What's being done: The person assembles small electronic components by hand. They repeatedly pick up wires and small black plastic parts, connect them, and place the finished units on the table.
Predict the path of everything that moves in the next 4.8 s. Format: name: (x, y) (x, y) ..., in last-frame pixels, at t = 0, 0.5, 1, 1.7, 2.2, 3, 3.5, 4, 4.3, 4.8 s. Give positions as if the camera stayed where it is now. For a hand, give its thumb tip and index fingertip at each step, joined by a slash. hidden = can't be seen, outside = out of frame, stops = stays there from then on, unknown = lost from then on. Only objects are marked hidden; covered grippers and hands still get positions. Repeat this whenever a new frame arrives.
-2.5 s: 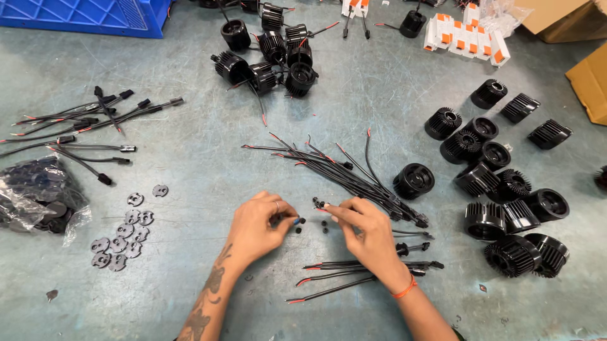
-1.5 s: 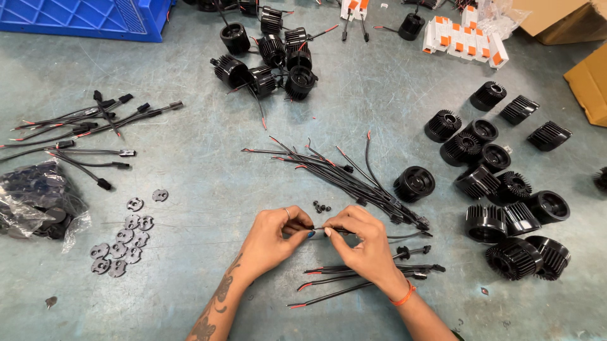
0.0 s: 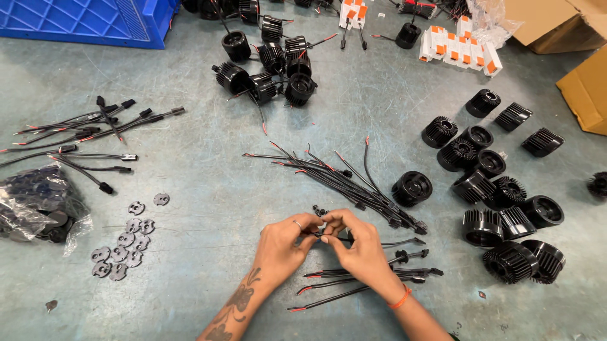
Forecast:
black cable with red wire tips: (365, 243) (368, 243) (373, 241) (346, 223) (344, 246) stops
black cable with red wire tips: hidden hidden hidden hidden (364, 195) (357, 203) (352, 220) (381, 242) (393, 240) (398, 241)
flat black notched disc: (161, 199) (161, 199) (161, 199) (161, 199) (161, 199) (161, 199) (161, 199) (161, 199) (168, 200) (227, 184)
small black grommet: (319, 233) (323, 234) (324, 233) (353, 224) (369, 246) (369, 246) hidden hidden hidden hidden
left hand: (314, 237)/(318, 221) (312, 225)/(313, 230) (314, 230)/(313, 237) (282, 210)/(281, 213) (300, 243)/(292, 243) (304, 227)/(310, 195) (307, 230)/(309, 226) (237, 200)/(239, 191) (168, 203)/(156, 199) (226, 189)/(222, 183)
right hand: (325, 238)/(325, 219) (329, 236)/(325, 222) (324, 238)/(329, 231) (350, 231)/(352, 222) (380, 201)/(381, 193) (369, 212)/(362, 205) (349, 220)/(348, 210) (333, 231)/(331, 227) (339, 228)/(337, 225) (342, 229)/(342, 226)

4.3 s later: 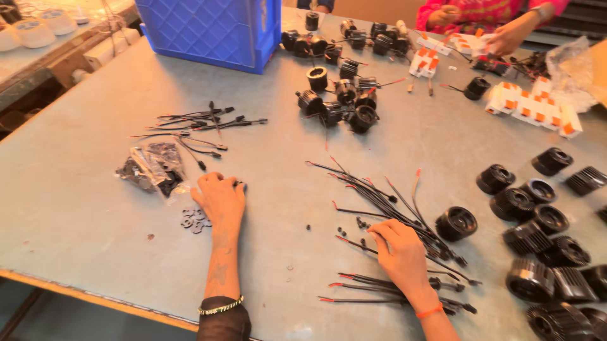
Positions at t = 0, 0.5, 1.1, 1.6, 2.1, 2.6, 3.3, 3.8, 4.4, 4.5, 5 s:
black cable with red wire tips: (422, 256) (427, 257) (423, 253) (421, 252) (418, 253) (414, 252) (400, 246) stops
flat black notched disc: (241, 186) (289, 181) (369, 231) (371, 233) (370, 229) (370, 228) (370, 228) (369, 231) stops
left hand: (241, 187)/(233, 183) (287, 183)/(285, 179) (366, 236)/(366, 227) (369, 237)/(368, 232) (367, 231)/(368, 231) (364, 234)/(367, 229) (359, 222)/(362, 227) (364, 230)/(365, 238) (361, 225)/(361, 234) stops
right hand: (374, 235)/(373, 231) (376, 235)/(377, 232) (380, 230)/(382, 226) (379, 230)/(381, 227) (379, 230)/(379, 225) (381, 233)/(377, 220) (376, 231)/(381, 215) (366, 240)/(374, 228) (367, 236)/(374, 230) (367, 237)/(374, 230) (370, 240)/(381, 218)

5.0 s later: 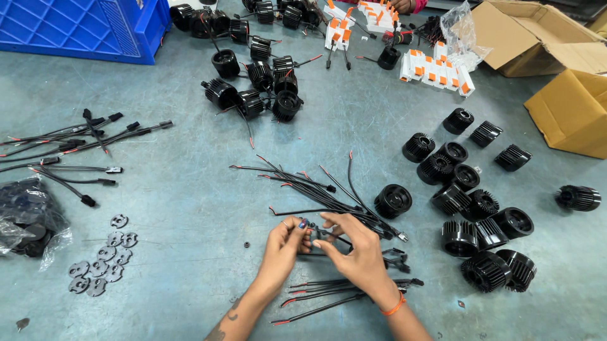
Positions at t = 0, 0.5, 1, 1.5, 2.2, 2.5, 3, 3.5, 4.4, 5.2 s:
black cable with red wire tips: (349, 245) (352, 239) (356, 240) (359, 246) (358, 243) (361, 241) (361, 243) (360, 244) (331, 258) (328, 234)
flat black notched disc: (314, 233) (314, 227) (317, 231) (319, 233) (322, 233) (324, 231) (321, 229) (321, 231) hidden (331, 234)
left hand: (303, 224)/(309, 233) (302, 225)/(308, 224) (314, 240)/(316, 224) (317, 241)/(314, 227) (318, 236)/(321, 228) (309, 227)/(319, 223) (318, 240)/(319, 221) (315, 239)/(316, 224) (292, 238)/(293, 229) (295, 221)/(301, 224)
right hand: (319, 245)/(325, 217) (332, 234)/(329, 223) (331, 237)/(329, 228) (331, 238)/(330, 233) (334, 235)/(333, 228) (338, 233)/(335, 225) (336, 236)/(335, 229) (335, 237)/(335, 232) (334, 243)/(335, 227) (328, 241)/(330, 227)

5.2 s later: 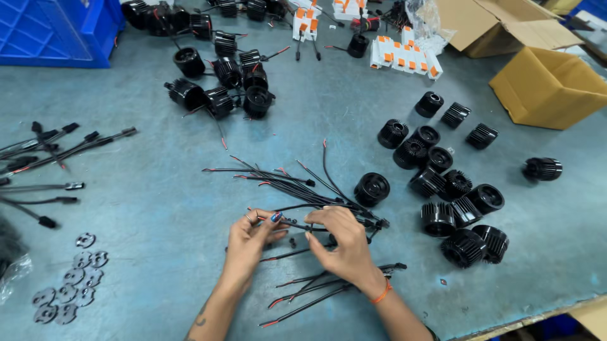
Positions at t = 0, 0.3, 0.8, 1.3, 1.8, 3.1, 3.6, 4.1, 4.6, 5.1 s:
black cable with red wire tips: (308, 228) (316, 230) (320, 239) hidden hidden hidden hidden hidden hidden hidden
black cable with red wire tips: hidden hidden hidden (335, 242) (336, 229) (343, 231) (343, 229) (342, 232) (338, 232) (336, 231)
flat black notched disc: (311, 228) (320, 230) (328, 239) hidden hidden hidden hidden hidden hidden hidden
small black grommet: hidden hidden hidden hidden (287, 239) (295, 229) (300, 231) (295, 229) stops
left hand: (274, 218)/(280, 221) (268, 219)/(268, 221) (276, 238)/(271, 238) (287, 248)/(283, 249) (277, 244)/(290, 233) (284, 230)/(292, 221) stops
right hand: (308, 235)/(309, 221) (316, 237)/(317, 224) (335, 213)/(334, 210) (299, 254)/(298, 245) (311, 226)/(307, 219) (309, 234)/(310, 229) (309, 231)/(311, 226) (305, 237)/(305, 229) stops

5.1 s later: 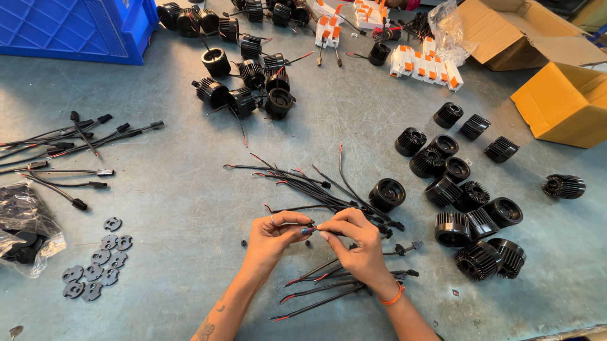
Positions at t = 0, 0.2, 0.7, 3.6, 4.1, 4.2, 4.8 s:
black cable with red wire tips: (353, 230) (353, 231) (355, 231) hidden (336, 211) (336, 212) (345, 210)
small black grommet: (311, 225) (311, 225) (313, 227) hidden (290, 208) (293, 209) (337, 210)
left hand: (303, 227)/(308, 221) (303, 227)/(307, 220) (305, 230)/(308, 223) (282, 202)/(281, 197) (281, 208)/(285, 208) (283, 210)/(287, 210) (294, 205)/(296, 206)
right hand: (323, 234)/(321, 225) (322, 234)/(320, 225) (323, 232)/(323, 225) (279, 202)/(279, 192) (296, 216)/(299, 206) (300, 218)/(302, 207) (335, 215)/(339, 206)

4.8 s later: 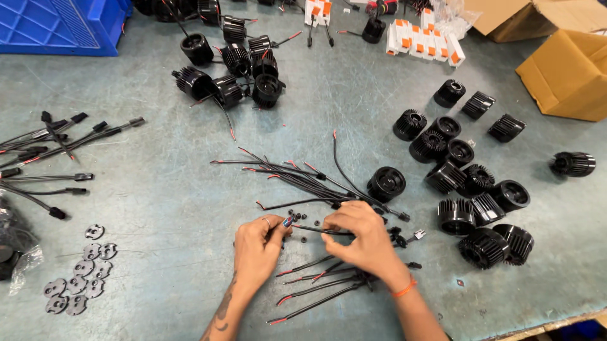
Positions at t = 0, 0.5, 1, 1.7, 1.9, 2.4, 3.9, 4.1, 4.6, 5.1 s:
black cable with red wire tips: (337, 233) (343, 248) (341, 257) (341, 257) (341, 257) (341, 257) hidden hidden hidden hidden
black cable with red wire tips: (311, 200) (311, 200) (311, 200) (334, 214) (334, 214) (333, 213) (352, 228) (351, 229) (352, 229) (356, 230)
small black grommet: (328, 232) (352, 247) hidden hidden hidden hidden hidden hidden hidden hidden
small black grommet: hidden (240, 237) (240, 237) (269, 218) (276, 224) (287, 222) (310, 231) stops
left hand: (284, 223)/(286, 224) (299, 245)/(298, 245) (317, 259)/(316, 253) (270, 222)/(271, 219) (275, 223)/(276, 218) (287, 223)/(286, 218) (305, 237)/(307, 230) (306, 235)/(308, 228) stops
right hand: (326, 238)/(330, 227) (359, 248)/(355, 237) (335, 215)/(332, 201) (342, 215)/(343, 211) (341, 216)/(341, 213) (352, 211)/(351, 208) (319, 235)/(314, 226) (317, 234)/(314, 225) (318, 228)/(318, 223) (320, 230)/(319, 226)

